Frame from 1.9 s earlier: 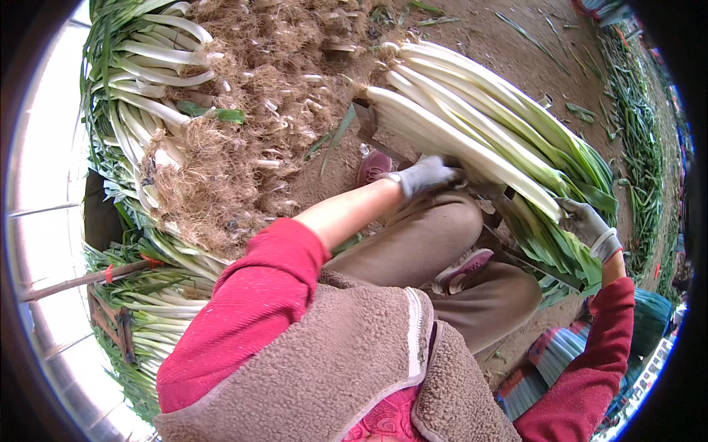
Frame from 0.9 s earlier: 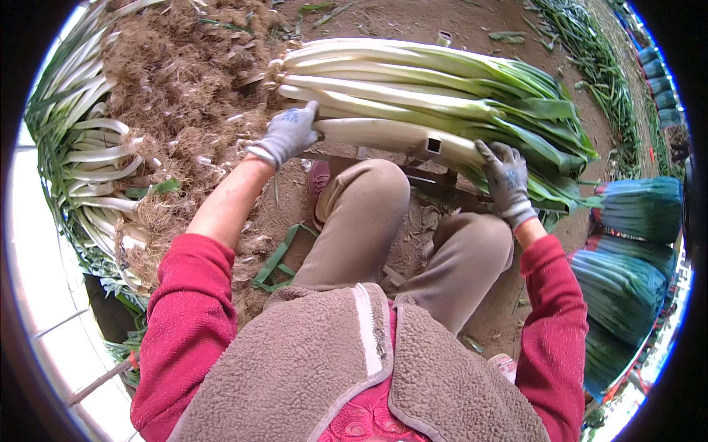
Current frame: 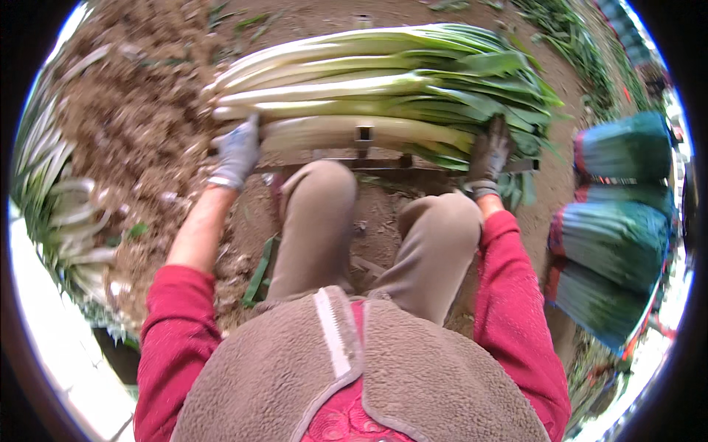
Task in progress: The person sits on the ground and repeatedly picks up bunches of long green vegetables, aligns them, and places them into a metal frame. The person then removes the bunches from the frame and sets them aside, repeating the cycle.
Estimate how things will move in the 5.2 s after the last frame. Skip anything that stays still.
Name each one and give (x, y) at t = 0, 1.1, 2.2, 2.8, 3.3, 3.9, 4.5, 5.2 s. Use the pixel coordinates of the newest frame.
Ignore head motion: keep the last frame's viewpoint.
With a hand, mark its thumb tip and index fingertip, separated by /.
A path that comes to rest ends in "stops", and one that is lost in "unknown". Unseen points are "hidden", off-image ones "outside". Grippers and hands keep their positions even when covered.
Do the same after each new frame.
thick leek with green leaves: (374, 126) (342, 120) stops
small bunch of leeks: hidden (74, 230) (76, 231) (69, 210) (56, 204) (58, 354) hidden (321, 86)
left hand: (253, 136)/(256, 117) (231, 131)/(233, 112) (121, 220)/(111, 206) (102, 185)/(102, 167) (83, 208)/(78, 204) (210, 279)/(171, 240) unknown
right hand: (479, 133)/(497, 115) (451, 127)/(440, 103) (447, 126)/(440, 103) (449, 133)/(442, 111) (459, 133)/(453, 112) (302, 140)/(272, 116) unknown

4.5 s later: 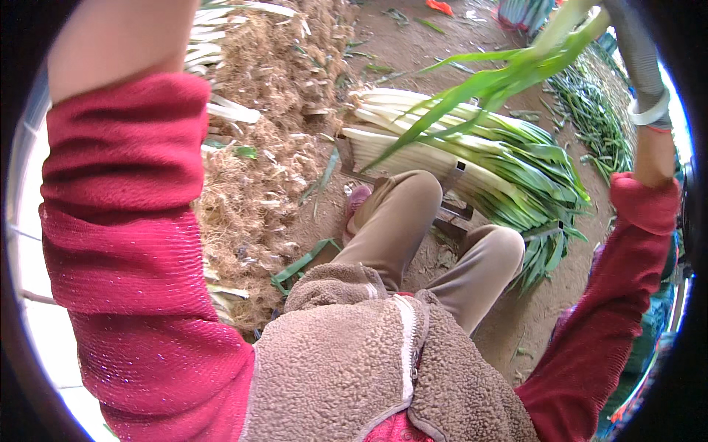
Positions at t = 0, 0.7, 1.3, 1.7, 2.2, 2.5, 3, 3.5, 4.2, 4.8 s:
small bunch of leeks: (559, 39) (465, 134) (444, 150) (456, 153) (447, 155) (447, 162) (460, 161) stops
left hand: (646, 98)/(629, 68) (386, 106)/(399, 110) (397, 157)/(398, 155) (406, 137)/(405, 127) (391, 140)/(392, 132) (393, 138)/(395, 126) (428, 128)/(423, 108) (423, 128)/(420, 108) (414, 123)/(408, 101) (428, 123)/(420, 102)
right hand: (579, 34)/(579, 8) (489, 147)/(482, 127) (457, 159)/(453, 141) (485, 124)/(479, 107) (462, 137)/(455, 126) (450, 141)/(446, 132) (505, 171)/(514, 154) (558, 179)/(567, 178) (559, 161)/(570, 155) (502, 145)/(505, 131)

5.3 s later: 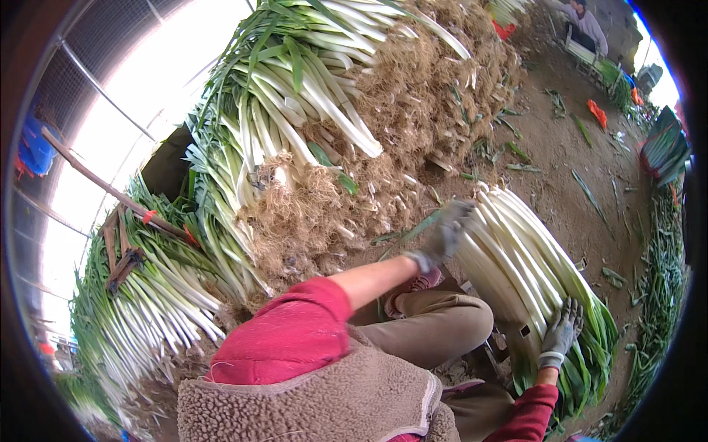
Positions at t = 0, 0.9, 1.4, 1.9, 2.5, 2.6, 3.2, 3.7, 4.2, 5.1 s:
thick leek with green leaves: (308, 88) (287, 90) (376, 138) (626, 217) (559, 259) (562, 260) (563, 263) (554, 259) (554, 259) hidden
left hand: (474, 220)/(474, 210) (308, 119)/(318, 125) (418, 161)/(427, 171) (546, 263)/(549, 251) (515, 247)/(524, 239) (511, 252)/(520, 242) (498, 230)/(497, 222) (506, 224)/(511, 213) (497, 220)/(501, 211) (537, 260)/(539, 238)
right hand: (559, 312)/(571, 300) (560, 311)/(570, 300) (558, 308)/(569, 297) (555, 316)/(562, 305) (569, 280)/(576, 259) (574, 280)/(577, 259) (564, 284)/(570, 275) (559, 288)/(563, 285) (571, 319)/(580, 310) (592, 355)/(600, 350)

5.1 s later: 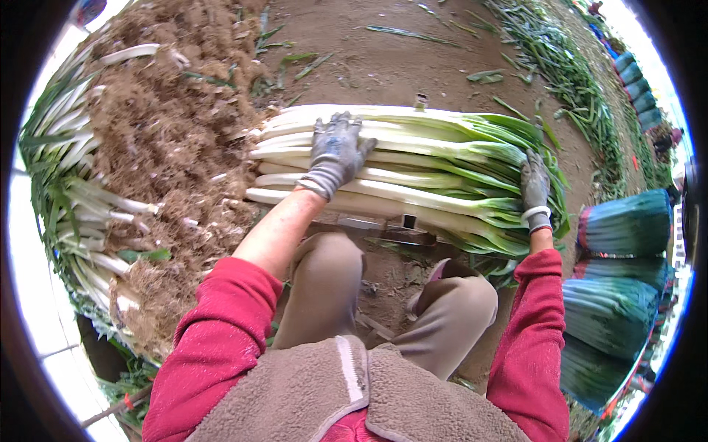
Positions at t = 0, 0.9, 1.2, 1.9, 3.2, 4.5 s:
long leek with green leaves: hidden hidden (72, 219) (82, 213) (464, 91) (391, 121)
left hand: (370, 140)/(356, 118) (180, 204)/(183, 198) (101, 198)/(101, 195) (86, 194)/(91, 191) (380, 110)/(393, 81) (281, 133)/(275, 124)
right hand: (524, 162)/(531, 150) (475, 163)/(486, 140) (474, 165)/(486, 143) (479, 168)/(490, 146) (470, 180)/(468, 161) (418, 128)/(420, 131)

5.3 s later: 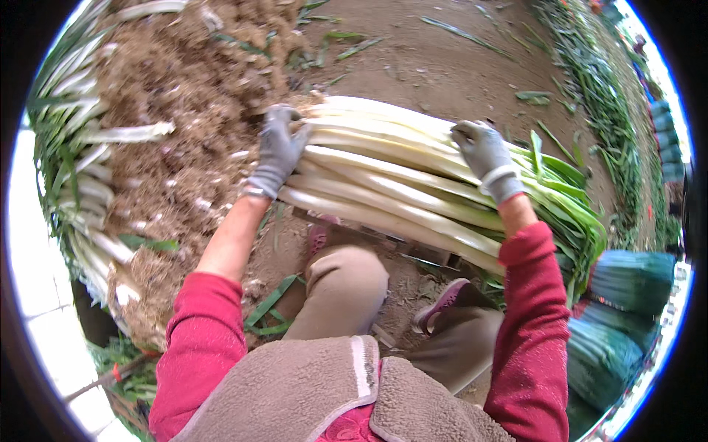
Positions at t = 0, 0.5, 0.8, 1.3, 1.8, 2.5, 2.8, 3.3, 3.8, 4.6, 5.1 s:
long leek with green leaves: (442, 134) (493, 150) (489, 150) (501, 158) (501, 158) hidden hidden hidden hidden hidden hidden
left hand: (312, 126)/(299, 115) (378, 111)/(370, 104) (377, 108)/(371, 108) (445, 134)/(447, 118) (442, 134)/(441, 116) (443, 134)/(438, 119) (445, 133)/(440, 117) (444, 133)/(439, 118) (445, 135)/(441, 121) (450, 138)/(445, 121) (451, 138)/(445, 121)
right hand: (453, 135)/(453, 132) (543, 178)/(545, 179) (559, 179)/(556, 180) (565, 217)/(577, 194) (595, 256)/(600, 242) (558, 177)/(556, 163) (550, 279)/(572, 248) (610, 244)/(616, 232) (586, 192)/(583, 181) (533, 171)/(530, 159) (531, 162)/(530, 162)

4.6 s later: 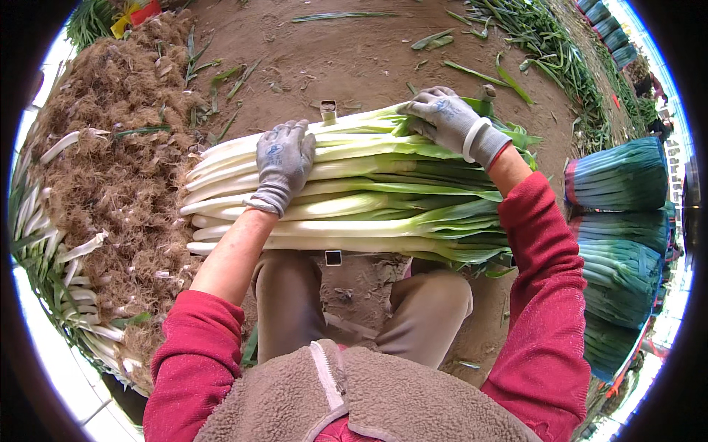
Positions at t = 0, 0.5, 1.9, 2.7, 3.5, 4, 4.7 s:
thin leek with green leaves: (66, 256) (66, 256) (66, 256) (66, 256) (64, 262) (64, 288) (338, 265)
left hand: (310, 137)/(303, 122) (312, 136)/(305, 122) (145, 181)/(161, 177) (203, 171)/(204, 158) (84, 244)/(88, 222) (77, 269)/(81, 268) (297, 252)/(295, 237)
right hand: (411, 125)/(405, 113) (412, 115)/(413, 115) (370, 125)/(365, 102) (334, 127)/(327, 108) (331, 192)/(320, 168) (362, 226)/(359, 197) (354, 285)/(335, 264)

